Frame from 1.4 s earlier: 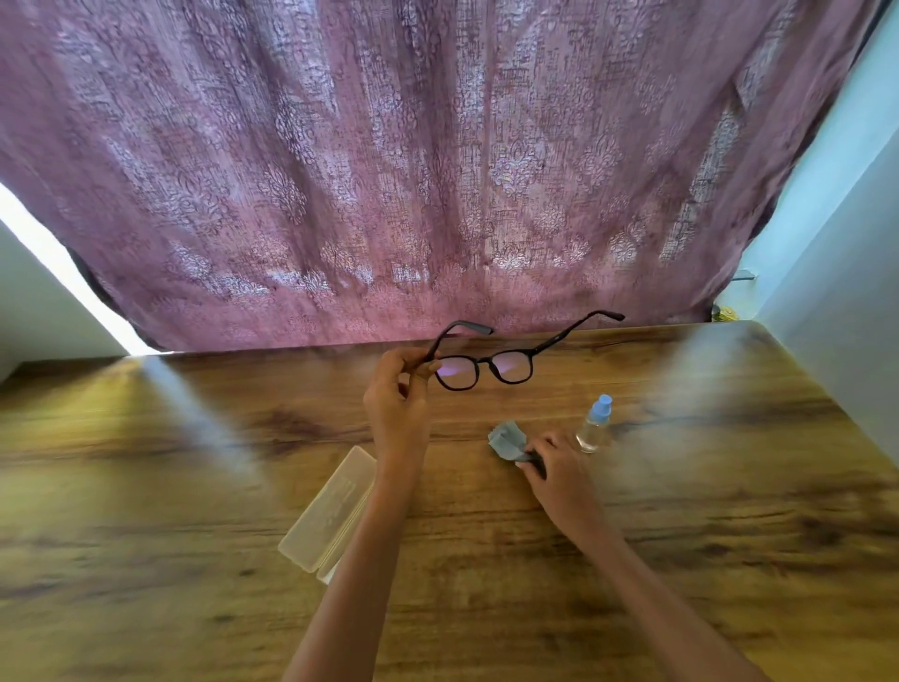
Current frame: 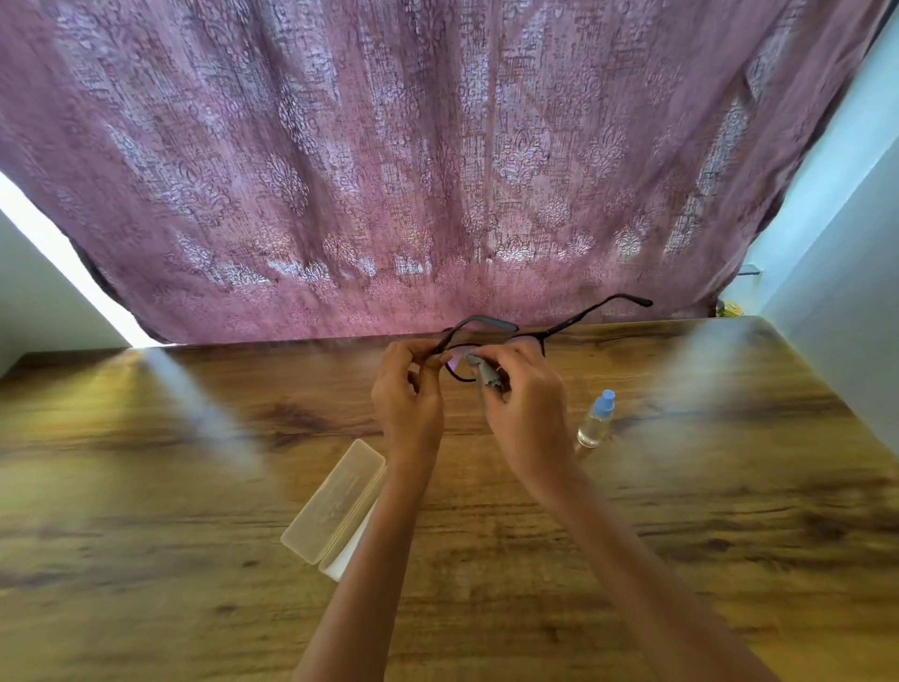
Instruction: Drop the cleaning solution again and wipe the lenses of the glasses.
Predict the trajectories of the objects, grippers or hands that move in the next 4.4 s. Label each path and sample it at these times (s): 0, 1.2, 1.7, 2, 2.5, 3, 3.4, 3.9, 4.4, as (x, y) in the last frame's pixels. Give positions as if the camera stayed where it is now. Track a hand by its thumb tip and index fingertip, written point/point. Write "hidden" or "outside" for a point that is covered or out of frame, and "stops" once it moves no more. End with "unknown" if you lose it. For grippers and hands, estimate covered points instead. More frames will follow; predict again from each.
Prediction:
black-framed glasses: (494, 347) (484, 335) (487, 338) (482, 335) (482, 339) (479, 339) (472, 342) stops
gray wiping cloth: (489, 374) (477, 359) (478, 358) (473, 372) (470, 370) (468, 372) stops
left hand: (434, 355)/(439, 349) (428, 346)/(431, 343) (426, 350)/(433, 339) (419, 345)/(427, 335) (420, 347)/(428, 337) (420, 344)/(427, 336) (410, 350)/(416, 340) (412, 352)/(417, 344) (410, 344)/(418, 336)
right hand: (481, 372)/(479, 347) (467, 355)/(460, 328) (464, 356)/(458, 329) (460, 370)/(455, 346) (455, 369)/(448, 345) (460, 374)/(451, 351) (454, 375)/(445, 353) stops

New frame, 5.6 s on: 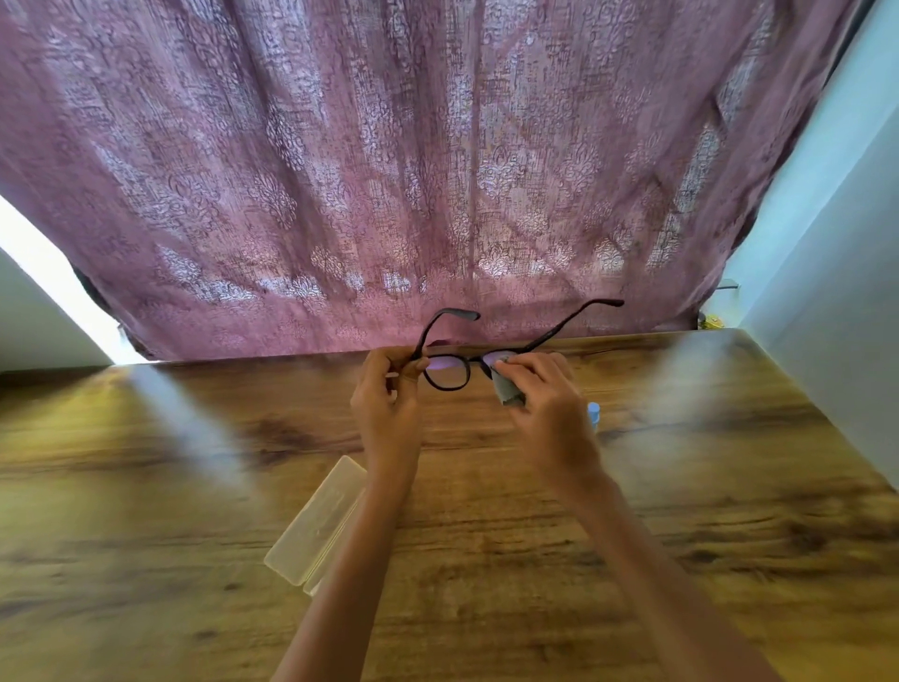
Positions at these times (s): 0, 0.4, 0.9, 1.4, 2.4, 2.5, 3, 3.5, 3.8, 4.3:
black-framed glasses: (475, 360) (485, 367) (475, 371) (475, 375) (474, 381) (478, 383) (471, 385) (472, 387) stops
gray wiping cloth: (506, 387) (515, 399) (505, 400) (504, 399) (510, 394) (502, 398) (504, 399) (504, 403) (495, 393) (507, 405)
left hand: (415, 363)/(416, 355) (403, 358)/(420, 352) (482, 356)/(477, 379) (477, 372)/(478, 386) (476, 375)/(480, 388) (482, 378)/(485, 390) (477, 380)/(478, 393) (476, 382)/(475, 397) (482, 384)/(482, 401) (479, 390)/(479, 401)
right hand: (505, 396)/(502, 362) (516, 390)/(516, 376) (507, 386)/(507, 377) (511, 403)/(505, 375) (513, 402)/(506, 374) (507, 405)/(499, 376) (510, 409)/(502, 382) (506, 412)/(502, 385) (503, 404)/(493, 376) (511, 417)/(503, 388)

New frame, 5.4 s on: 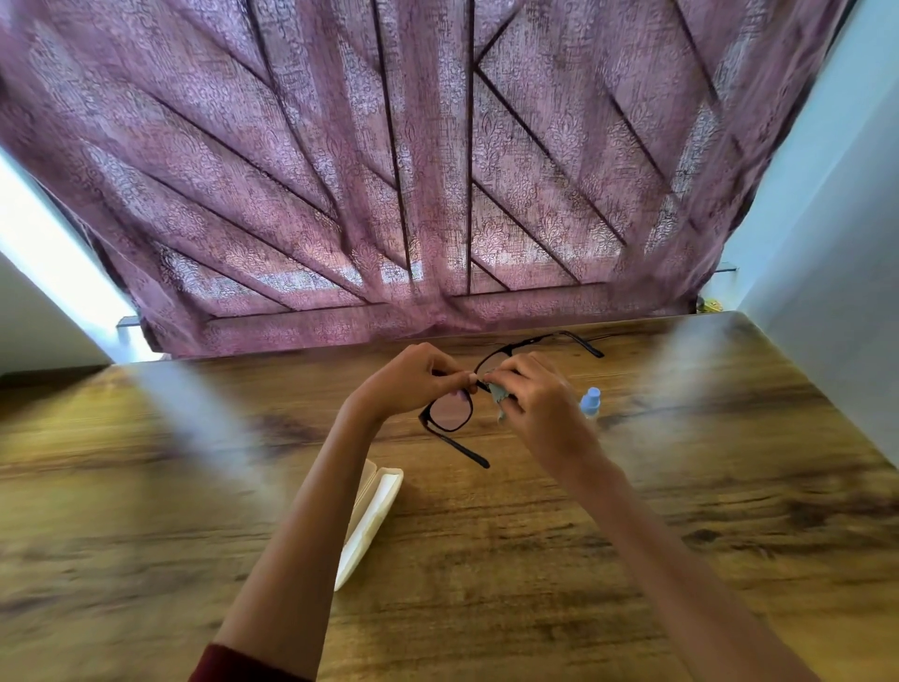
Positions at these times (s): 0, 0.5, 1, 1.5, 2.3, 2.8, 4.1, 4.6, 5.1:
black-framed glasses: (475, 381) (471, 378) (473, 384) (472, 380) (471, 379) (460, 371) (455, 382) stops
gray wiping cloth: (499, 394) (509, 387) (513, 382) (500, 394) (496, 395) (467, 430) (525, 380) (481, 377) (493, 382)
left hand: (477, 377)/(476, 392) (474, 371)/(476, 385) (475, 378)/(473, 394) (474, 373)/(478, 388) (474, 372)/(478, 387) (451, 364)/(453, 382) (459, 368)/(459, 354) (463, 382)/(470, 366) (461, 377)/(461, 363)
right hand: (505, 402)/(493, 377) (515, 396)/(502, 375) (521, 395)/(510, 370) (506, 402)/(495, 378) (504, 398)/(493, 371) (457, 426)/(452, 391) (532, 356)/(535, 357) (486, 382)/(474, 350) (499, 378)/(496, 369)

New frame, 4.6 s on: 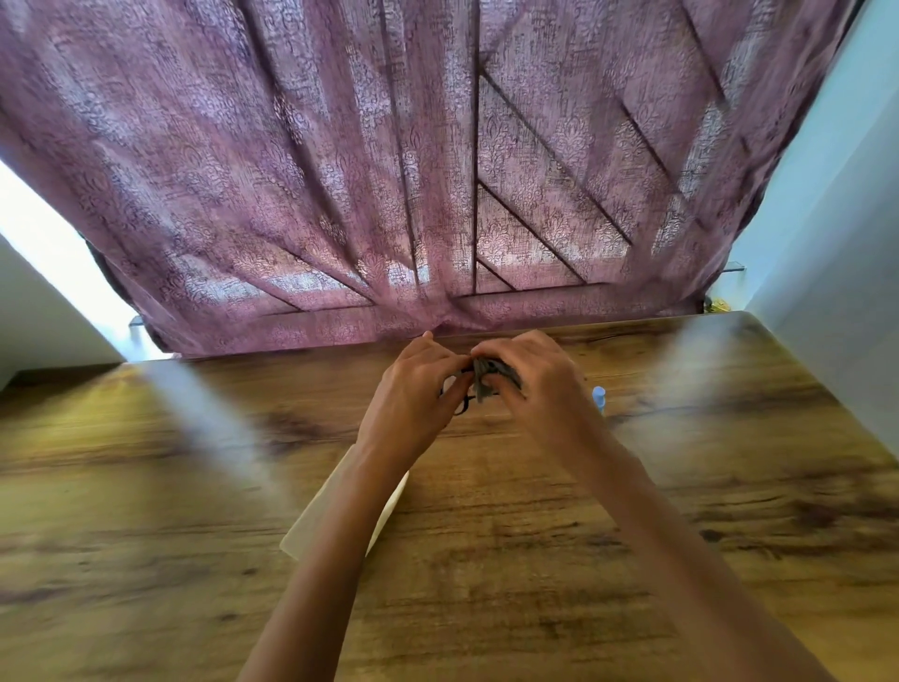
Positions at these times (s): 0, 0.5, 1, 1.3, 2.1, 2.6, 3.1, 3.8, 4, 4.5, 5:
black-framed glasses: (461, 385) (463, 383) (450, 378) (449, 374) (443, 363) (464, 367) (454, 370) (481, 349) (483, 335) (471, 352) (456, 342)
gray wiping cloth: (486, 375) (498, 381) (519, 372) (531, 367) (530, 378) (475, 397) (483, 378) (509, 356) (514, 365) (482, 393) (469, 398)
left hand: (468, 380)/(475, 364) (465, 375)/(466, 362) (444, 365)/(448, 354) (440, 362)/(440, 352) (433, 350)/(433, 341) (466, 325)/(464, 325) (446, 324)/(451, 322) (443, 398)/(455, 391) (446, 366)/(453, 370) (480, 345)/(479, 350) (459, 321)/(459, 332)
right hand: (491, 381)/(478, 348) (504, 377)/(500, 368) (530, 363)/(525, 359) (547, 356)/(542, 353) (541, 375)/(543, 363) (475, 383)/(477, 368) (485, 366)/(485, 356) (516, 343)/(507, 344) (512, 353)/(502, 348) (477, 373)/(475, 368) (454, 395)/(465, 382)

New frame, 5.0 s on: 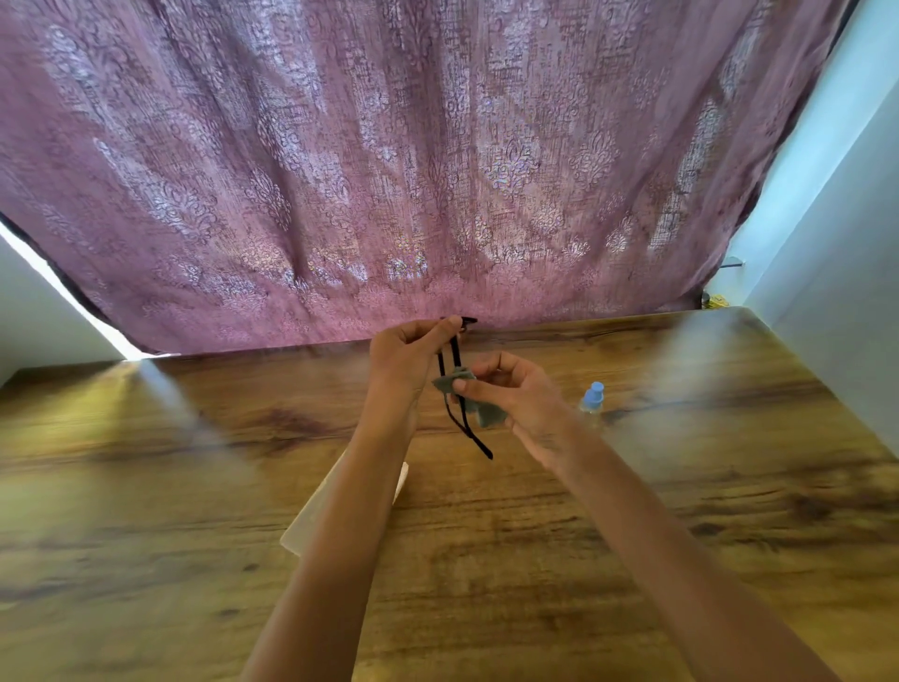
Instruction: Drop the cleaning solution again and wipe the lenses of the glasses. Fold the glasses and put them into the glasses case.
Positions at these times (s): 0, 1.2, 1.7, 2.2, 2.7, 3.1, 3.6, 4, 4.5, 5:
black-framed glasses: (455, 337) (433, 321) (445, 319) (470, 335) (497, 370) (482, 386) (472, 405) (476, 412) (462, 416) (463, 410)
gray wiping cloth: (469, 394) (477, 432) (504, 423) (514, 431) stops
left hand: (458, 317)/(458, 327) (425, 305)/(424, 314) (425, 337)/(424, 339) (431, 356)/(429, 354) (436, 388)/(451, 384) (423, 392)/(433, 374) (422, 399)/(413, 391) (424, 398)/(420, 392) (412, 401)/(410, 393) (409, 413)/(420, 402)
right hand: (454, 391)/(464, 377) (465, 432)/(468, 419) (506, 426)/(510, 410) (506, 385)/(504, 388) (532, 335)/(511, 358) (520, 367)/(518, 371) (520, 383)/(525, 361) (515, 388)/(510, 380) (505, 396)/(492, 393) (508, 390)/(505, 371)

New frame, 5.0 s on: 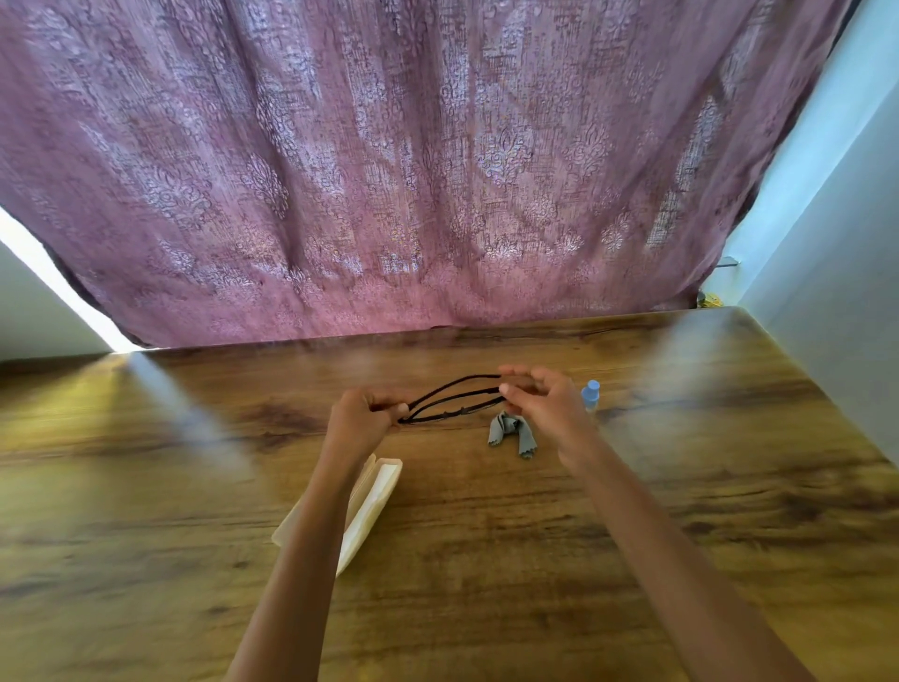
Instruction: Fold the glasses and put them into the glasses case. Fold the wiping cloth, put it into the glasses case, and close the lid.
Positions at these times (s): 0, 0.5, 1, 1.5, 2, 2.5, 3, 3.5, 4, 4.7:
black-framed glasses: (458, 408) (452, 418) (454, 412) (448, 427) (443, 460) (432, 465) (432, 468) (432, 465) (434, 456) (434, 456)
gray wiping cloth: (511, 432) (511, 432) (511, 432) (511, 432) (511, 432) (511, 432) (511, 432) (511, 432) (504, 424) (502, 415)
translucent plastic glasses case: (354, 508) (354, 508) (354, 508) (362, 497) (435, 462) (434, 458) (434, 458) (430, 454) (430, 448) (434, 447)
left hand: (404, 410)/(414, 399) (401, 423)/(410, 422) (341, 469)/(318, 443) (344, 463)/(346, 459) (419, 427)/(429, 417) (424, 426)/(434, 416) (419, 427)/(434, 417) (408, 442)/(398, 408) (396, 432)/(387, 408) (389, 397)/(376, 381)
right hand: (504, 388)/(500, 369) (493, 400)/(483, 385) (500, 401)/(492, 392) (492, 408)/(484, 402) (484, 435)/(479, 429) (469, 444)/(477, 439) (462, 471)/(476, 445) (463, 470)/(479, 439) (523, 424)/(518, 401) (515, 391)/(505, 397)

